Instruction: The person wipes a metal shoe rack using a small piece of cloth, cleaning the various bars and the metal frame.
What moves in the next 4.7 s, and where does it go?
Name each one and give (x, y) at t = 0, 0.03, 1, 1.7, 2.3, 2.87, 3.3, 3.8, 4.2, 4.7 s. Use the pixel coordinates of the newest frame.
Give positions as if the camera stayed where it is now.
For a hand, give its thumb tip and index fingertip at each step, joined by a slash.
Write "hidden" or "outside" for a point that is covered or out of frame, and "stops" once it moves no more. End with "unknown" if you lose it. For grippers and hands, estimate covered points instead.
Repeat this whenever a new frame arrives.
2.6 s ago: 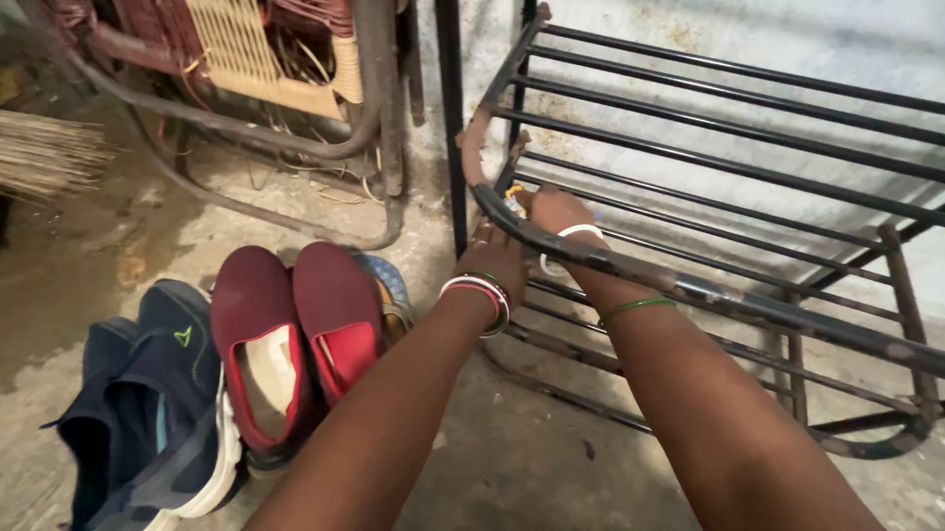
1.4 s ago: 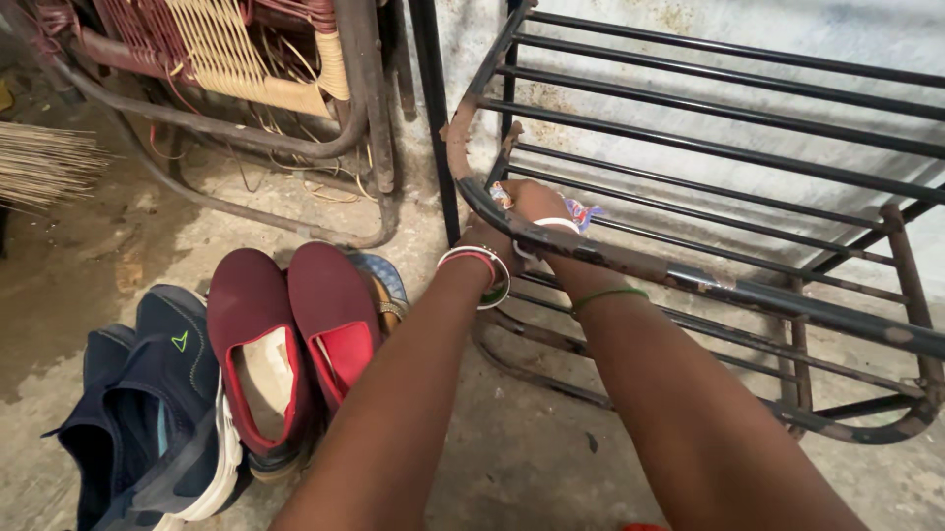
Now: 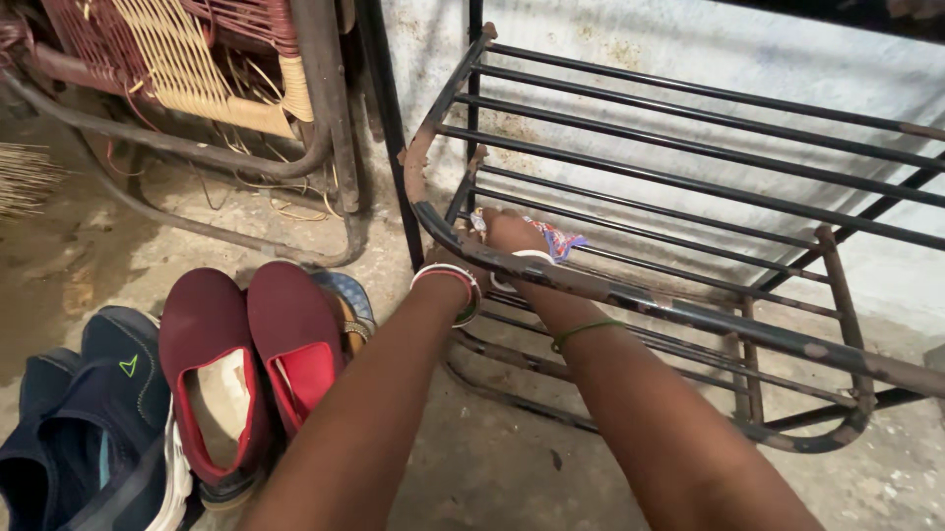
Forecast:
small multicolored patterned cloth: (532, 235) (532, 235) (594, 259) (607, 261) (637, 275) (667, 280) (668, 287) (670, 284) (680, 289) (699, 301)
left hand: (486, 269)/(476, 248) (486, 269)/(476, 248) (540, 318)/(504, 249) (558, 291)/(547, 240) (568, 301)/(543, 241) (561, 316)/(566, 254) (578, 311)/(566, 255) (612, 322)/(593, 254) (607, 332)/(608, 259) (613, 315)/(605, 261)
right hand: (475, 238)/(486, 223) (478, 241)/(487, 225) (542, 281)/(549, 250) (550, 273)/(550, 243) (579, 279)/(581, 259) (612, 289)/(606, 268) (624, 307)/(620, 274) (635, 302)/(631, 275) (615, 291)/(621, 272) (633, 301)/(641, 284)

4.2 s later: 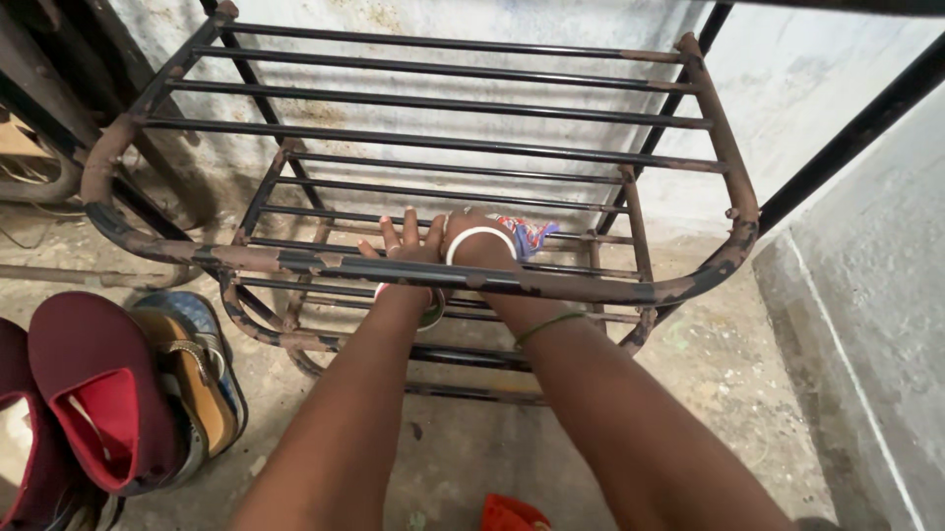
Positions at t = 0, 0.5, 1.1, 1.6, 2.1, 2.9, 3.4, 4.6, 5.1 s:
small multicolored patterned cloth: (509, 233) (534, 241) (566, 236) (611, 237) (617, 236) (607, 238) (632, 201) (625, 198) (624, 201)
left hand: (449, 290)/(439, 216) (454, 271)/(440, 219) (454, 256)/(445, 217) (534, 286)/(531, 225) (567, 284)/(549, 221) (553, 286)/(544, 223) (561, 290)/(545, 231) (583, 250)/(585, 203) (585, 250)/(581, 204)
right hand: (446, 247)/(454, 227) (471, 253)/(481, 235) (508, 276)/(513, 244) (566, 272)/(573, 255) (566, 245)/(575, 239) (555, 250)/(559, 240) (602, 223)/(630, 189) (598, 211)/(616, 182) (595, 216)/(623, 190)

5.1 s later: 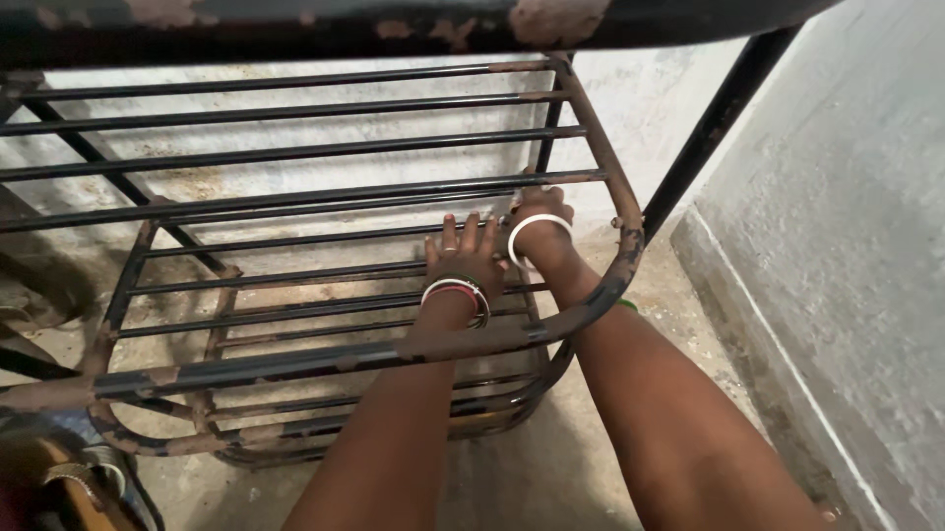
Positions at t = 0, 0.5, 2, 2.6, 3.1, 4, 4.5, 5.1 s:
small multicolored patterned cloth: (536, 204) (547, 214) (521, 226) (505, 224) (540, 228) (439, 237) (459, 236) (418, 246)
left hand: (505, 263)/(492, 215) (500, 271)/(482, 223) (467, 285)/(456, 241) (426, 287)/(413, 250) (431, 286)/(406, 236) (393, 299)/(373, 240) (373, 304)/(350, 246) (356, 307)/(329, 237)
right hand: (510, 224)/(533, 193) (523, 236)/(530, 214) (462, 242)/(481, 214) (472, 232)/(483, 216) (499, 226)/(514, 215) (405, 253)/(408, 220) (427, 248)/(431, 229) (394, 266)/(394, 226)

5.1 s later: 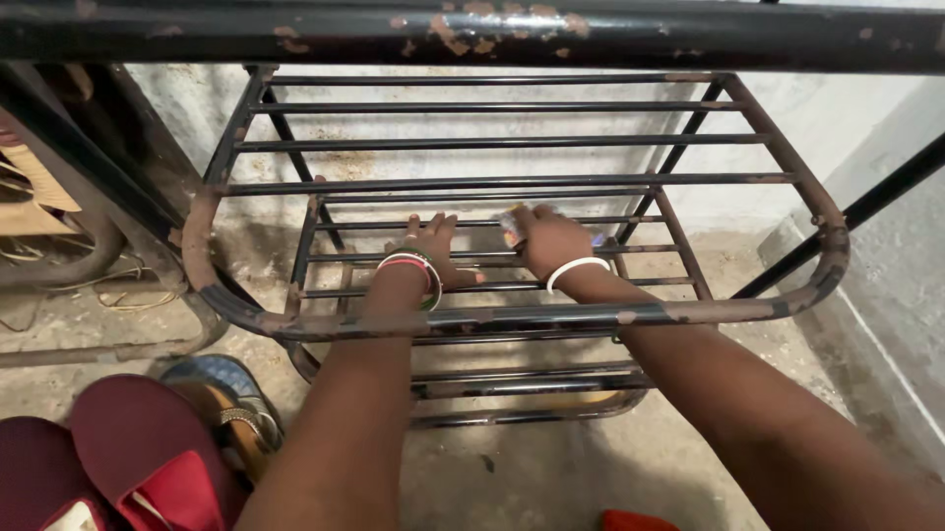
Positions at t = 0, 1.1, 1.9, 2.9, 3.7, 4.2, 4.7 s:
small multicolored patterned cloth: (540, 232) (460, 230) (429, 214) (412, 220) (368, 218) stops
left hand: (482, 283)/(454, 218) (450, 287)/(419, 223) (376, 264)/(339, 204) (320, 213)/(329, 219) (309, 203)/(317, 223) (318, 202)/(313, 220) (320, 204)/(330, 221)
right hand: (517, 247)/(518, 212) (441, 266)/(435, 224) (417, 254)/(414, 209) (390, 230)/(390, 209) (338, 257)/(332, 217) (352, 254)/(344, 210) (359, 249)/(344, 212)

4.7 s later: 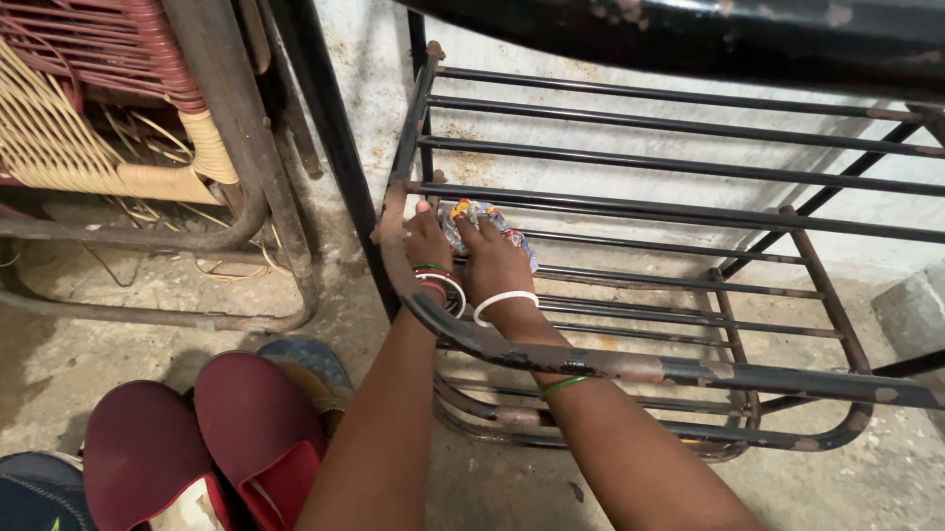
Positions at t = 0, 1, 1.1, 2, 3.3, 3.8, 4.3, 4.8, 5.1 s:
small multicolored patterned cloth: (484, 227) (483, 211) (475, 202) (477, 195) (488, 202) (520, 209) (537, 208) (569, 215) (582, 215)
left hand: (423, 206)/(423, 224) (426, 209)/(428, 212) (430, 209)/(431, 221) (488, 229)/(454, 198) (488, 244)/(464, 211) (482, 255)/(467, 223) (513, 255)/(498, 219) (535, 254)/(521, 221) (546, 253)/(528, 221)
right hand: (466, 259)/(458, 219) (477, 234)/(464, 207) (469, 231)/(455, 207) (441, 219)/(446, 194) (476, 234)/(470, 209) (513, 221)/(496, 196) (529, 222)/(514, 208) (555, 224)/(547, 210) (569, 235)/(573, 214)

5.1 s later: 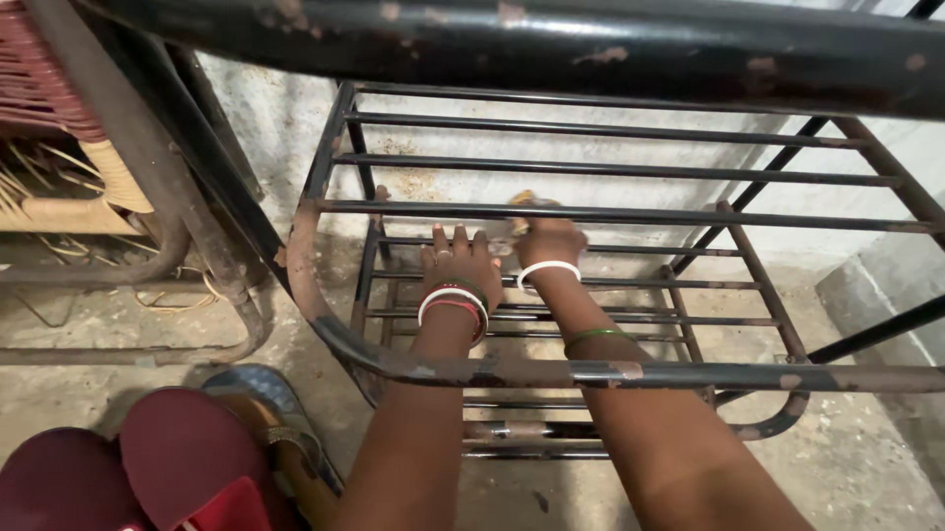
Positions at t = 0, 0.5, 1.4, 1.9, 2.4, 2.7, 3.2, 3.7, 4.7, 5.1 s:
small multicolored patterned cloth: (533, 218) (544, 220) (579, 226) (582, 223) (591, 223) (589, 225) (606, 224) (616, 219) (592, 219) (626, 218)
left hand: (496, 261)/(477, 228) (517, 264)/(499, 223) (522, 272)/(517, 231) (538, 261)/(533, 237) (551, 268)/(552, 236) (558, 270)/(553, 236) (550, 283)/(554, 241) (550, 270)/(558, 236) stops
right hand: (522, 239)/(524, 218) (529, 240)/(528, 225) (556, 244)/(563, 223) (564, 231)/(556, 218) (576, 248)/(576, 225) (559, 242)/(566, 214) (589, 247)/(593, 230) (595, 235)/(599, 229) (563, 243)/(562, 221) (613, 235)/(609, 222)

